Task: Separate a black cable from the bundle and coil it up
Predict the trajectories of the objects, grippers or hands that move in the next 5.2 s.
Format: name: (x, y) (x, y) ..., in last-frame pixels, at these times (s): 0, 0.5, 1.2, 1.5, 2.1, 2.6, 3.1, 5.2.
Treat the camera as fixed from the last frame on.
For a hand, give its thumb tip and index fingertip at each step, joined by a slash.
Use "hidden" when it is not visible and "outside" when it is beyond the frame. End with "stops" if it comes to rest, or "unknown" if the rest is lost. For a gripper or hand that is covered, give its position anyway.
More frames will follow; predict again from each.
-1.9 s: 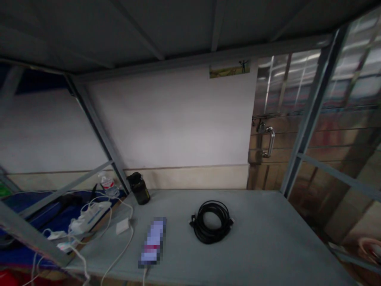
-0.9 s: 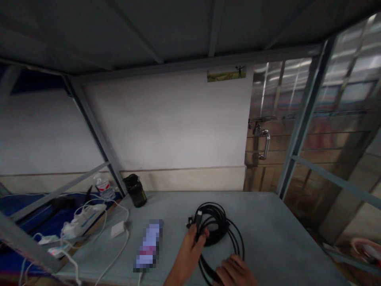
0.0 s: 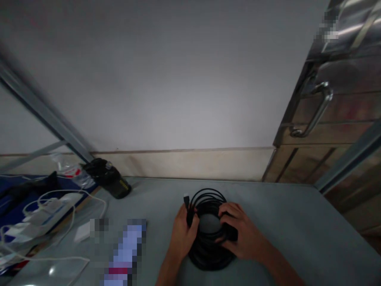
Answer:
thin short black cable: (210, 215) (210, 219) (214, 223) (214, 226) (215, 225) (218, 227) (224, 220) (224, 220)
left hand: (196, 212)/(198, 210) (197, 213)/(192, 199) (197, 218)/(194, 199) (199, 219)/(200, 205) (202, 223)/(205, 210) (209, 221)/(208, 215) (198, 195)/(199, 196) (166, 191)/(171, 195)
right hand: (217, 242)/(221, 228) (218, 250)/(227, 229) (222, 239)/(234, 235) (226, 218)/(231, 217) (226, 218)/(220, 207) (230, 213)/(225, 209) (259, 195)/(257, 207) unknown

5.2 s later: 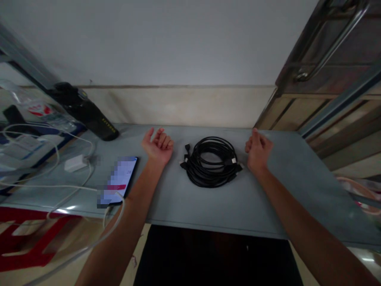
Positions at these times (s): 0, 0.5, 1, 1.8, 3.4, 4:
thin short black cable: (213, 154) (213, 154) (213, 154) (208, 154) hidden (191, 139)
large thick black cable coil: (212, 166) (212, 166) (212, 166) (206, 165) (262, 165) (262, 165)
left hand: (153, 129)/(159, 131) (150, 129)/(157, 131) (156, 128)/(162, 132) (152, 130)/(155, 133) (159, 126)/(164, 130) (178, 126)/(181, 138)

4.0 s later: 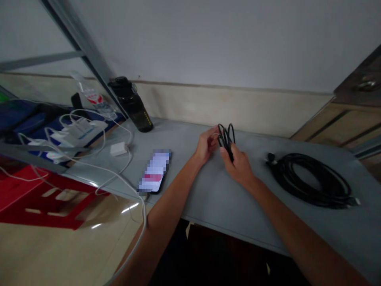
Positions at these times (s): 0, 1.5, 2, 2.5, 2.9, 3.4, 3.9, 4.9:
thin short black cable: (226, 140) (240, 124) (247, 136) (214, 132) (215, 133) (219, 133) (220, 138) (221, 142)
left hand: (219, 125)/(218, 137) (187, 123)/(188, 117) (178, 124)/(179, 119) (190, 125)/(193, 119) (200, 123)/(207, 117) (206, 124)/(217, 119) (212, 126)/(225, 126) (218, 129)/(226, 129)
right hand: (221, 150)/(223, 153) (320, 125)/(296, 131) unknown

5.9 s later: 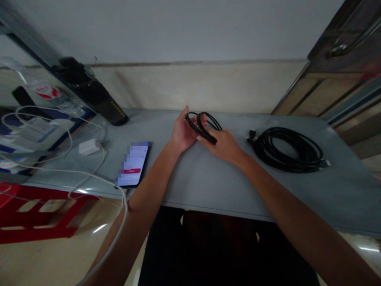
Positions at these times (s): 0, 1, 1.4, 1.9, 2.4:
left hand: (187, 108)/(202, 110) (194, 112)/(201, 116) stops
right hand: (198, 138)/(202, 138) (195, 142)/(204, 147) stops

